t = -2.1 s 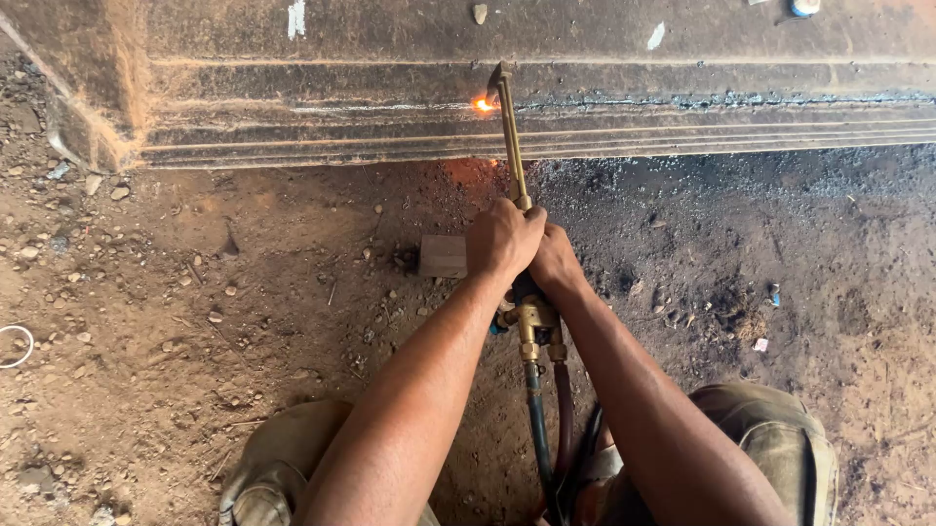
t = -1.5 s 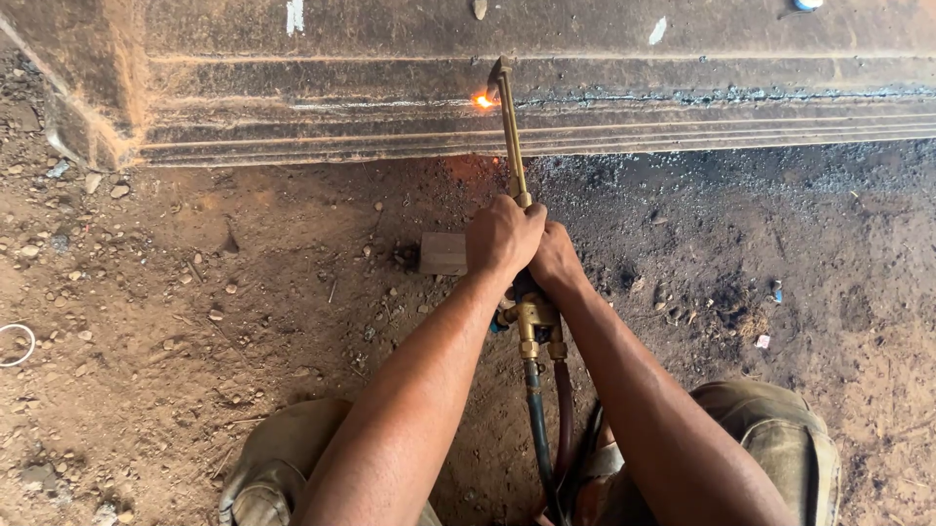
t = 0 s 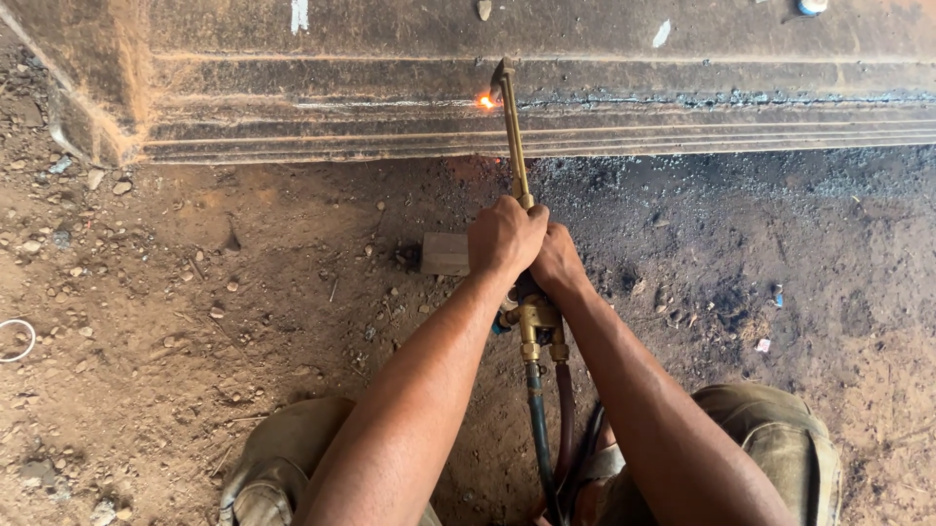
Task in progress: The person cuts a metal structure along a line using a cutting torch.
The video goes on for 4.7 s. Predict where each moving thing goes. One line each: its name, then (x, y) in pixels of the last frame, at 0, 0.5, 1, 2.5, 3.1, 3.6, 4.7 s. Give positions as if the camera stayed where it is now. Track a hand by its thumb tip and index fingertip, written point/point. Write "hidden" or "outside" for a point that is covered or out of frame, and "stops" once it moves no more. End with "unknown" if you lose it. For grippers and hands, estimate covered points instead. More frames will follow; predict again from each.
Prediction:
brass cutting torch with hoses: (529, 264) (529, 263) (529, 263) (528, 266) (567, 225) (592, 206) (494, 250)
left hand: (539, 206)/(520, 225) (540, 206)/(521, 224) (539, 207)/(520, 225) (538, 209)/(519, 226) (479, 243)/(491, 248) (503, 286)/(511, 294) (401, 165)/(388, 189)
right hand: (524, 227)/(524, 252) (523, 227)/(524, 249) (523, 229)/(522, 250) (523, 228)/(522, 250) (570, 212)/(536, 201) (607, 177)/(560, 159) (476, 238)/(474, 224)

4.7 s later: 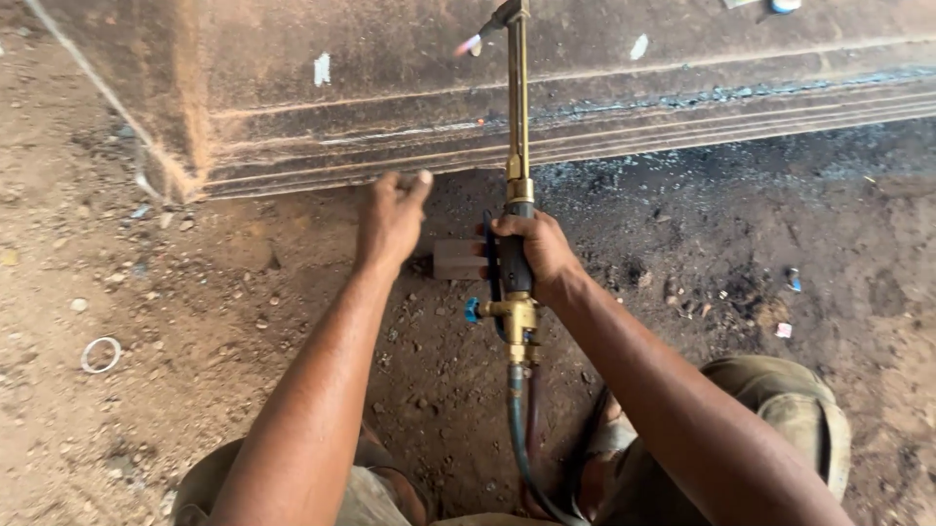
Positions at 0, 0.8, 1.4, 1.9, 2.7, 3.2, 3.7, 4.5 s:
brass cutting torch with hoses: (516, 241) (536, 250) stops
left hand: (427, 173)/(419, 197) (534, 233)/(537, 234) (518, 244)/(520, 237) (515, 243)/(516, 233) (512, 246)/(514, 234) (510, 245)/(509, 225) stops
right hand: (498, 231)/(497, 220) (535, 209)/(518, 229) (526, 212)/(521, 241) stops

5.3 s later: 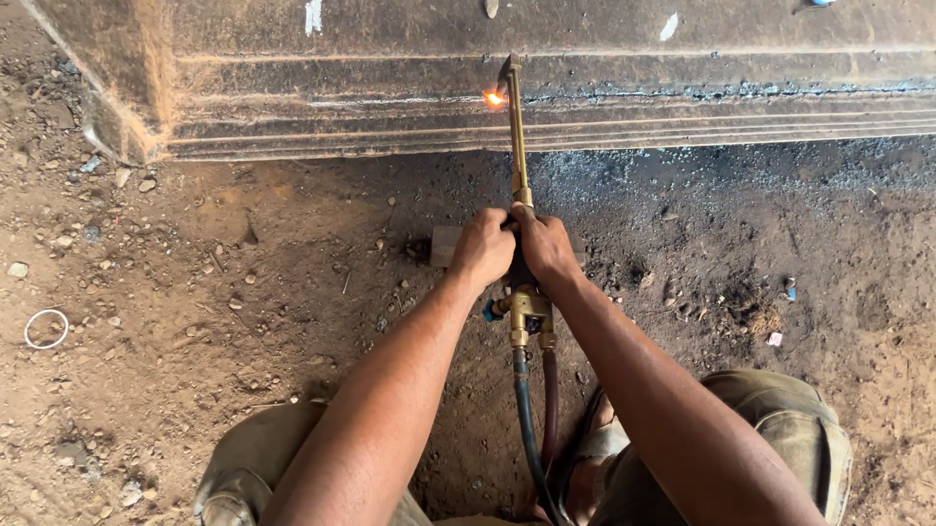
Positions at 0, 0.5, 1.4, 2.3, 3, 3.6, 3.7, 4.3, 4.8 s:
left hand: (506, 234)/(512, 232) (504, 235)/(510, 231) (505, 233)/(512, 233) (506, 233)/(511, 232) (543, 192)/(527, 205) (545, 194)/(524, 202) (546, 193)/(524, 202) (541, 196)/(527, 210) (529, 214)/(526, 208)

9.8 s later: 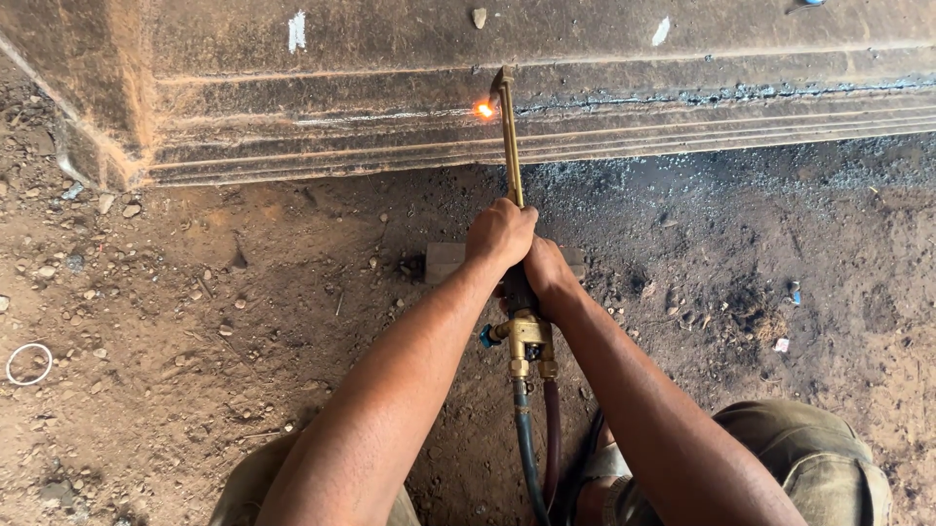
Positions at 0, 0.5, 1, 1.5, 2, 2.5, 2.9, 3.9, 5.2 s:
left hand: (519, 225)/(515, 220) (525, 220)/(511, 219) (527, 216)/(507, 222) (520, 224)/(512, 220) (524, 221)/(510, 218) (523, 225)/(521, 216) (520, 228)/(518, 219) (532, 209)/(510, 224) (538, 200)/(509, 223)

